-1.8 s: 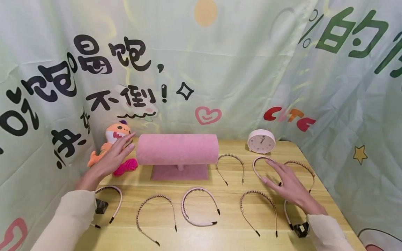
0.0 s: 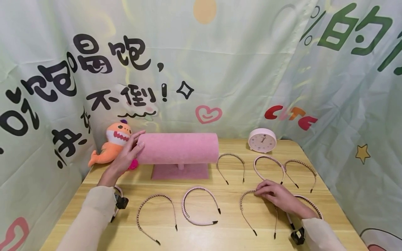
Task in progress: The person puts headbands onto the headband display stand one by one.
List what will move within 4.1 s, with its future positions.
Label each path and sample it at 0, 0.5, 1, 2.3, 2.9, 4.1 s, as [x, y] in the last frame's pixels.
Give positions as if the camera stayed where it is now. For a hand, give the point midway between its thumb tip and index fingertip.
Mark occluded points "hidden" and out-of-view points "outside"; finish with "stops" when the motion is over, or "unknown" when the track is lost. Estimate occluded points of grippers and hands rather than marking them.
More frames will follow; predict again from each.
thin pink headband with dark stripes: [259, 211] [261, 208] [262, 208] [262, 205] [261, 200] [245, 163]
right hand: [262, 197] [266, 193] [272, 193] [278, 192] [278, 186] [261, 157]

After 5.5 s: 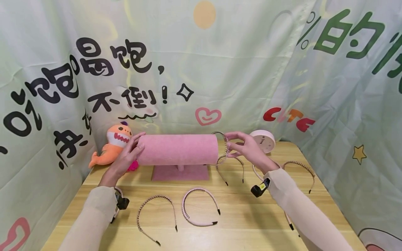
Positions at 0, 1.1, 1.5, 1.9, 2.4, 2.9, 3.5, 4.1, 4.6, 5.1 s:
thin pink headband with dark stripes: [218, 149] [214, 149] [214, 149] [214, 149] [209, 149] [199, 149] [187, 149] [177, 150] stops
right hand: [229, 140] [219, 139] [220, 141] [219, 142] [213, 143] [202, 143] [191, 142] [181, 142] [178, 141] [183, 143]

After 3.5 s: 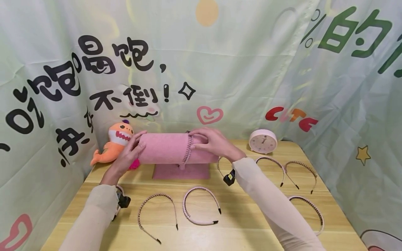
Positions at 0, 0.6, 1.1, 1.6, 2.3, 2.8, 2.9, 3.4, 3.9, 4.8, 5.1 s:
thin pink headband with dark stripes: [188, 148] [179, 149] stops
light pink headband with black teeth: [202, 206] [202, 206] [202, 206] [202, 206] [202, 206] [202, 206] [202, 206] [202, 206] [202, 207] [205, 211] [207, 213]
right hand: [193, 141] [182, 141] [180, 140] [185, 142] [201, 168] [200, 186] [200, 188] [199, 195] [198, 197] [206, 193] [209, 194]

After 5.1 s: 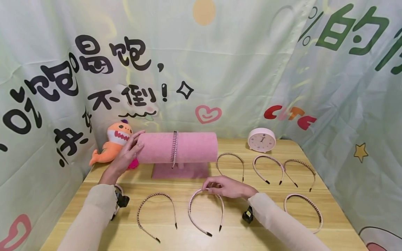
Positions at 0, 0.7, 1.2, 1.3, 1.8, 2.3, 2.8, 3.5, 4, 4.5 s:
light pink headband with black teeth: [206, 211] [209, 210] [211, 208] [212, 207] [216, 202] [222, 190] [228, 175] [224, 156] [221, 150] [218, 148]
right hand: [208, 193] [214, 192] [218, 191] [219, 191] [228, 187] [234, 178] [240, 165] [234, 148] [228, 140] [223, 137]

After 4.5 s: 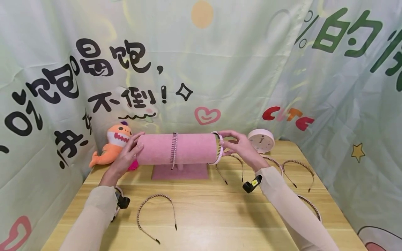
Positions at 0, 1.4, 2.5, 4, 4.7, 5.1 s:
light pink headband with black teeth: [217, 149] [208, 148] [189, 149] [182, 150] stops
right hand: [222, 138] [213, 141] [193, 143] [223, 143] [269, 158] [290, 175]

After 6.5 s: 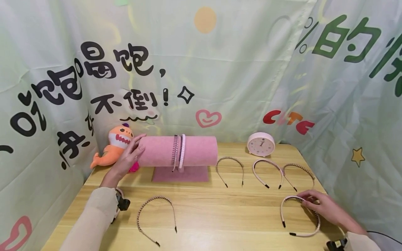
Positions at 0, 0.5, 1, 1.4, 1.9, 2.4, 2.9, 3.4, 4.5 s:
light pink headband with black teeth: [300, 216] [293, 212] [286, 207] [282, 203] [278, 197] [271, 181] [253, 168] [236, 159] [218, 153]
right hand: [305, 200] [303, 202] [302, 199] [302, 195] [296, 189] [287, 173] [266, 160] [247, 150] [223, 141]

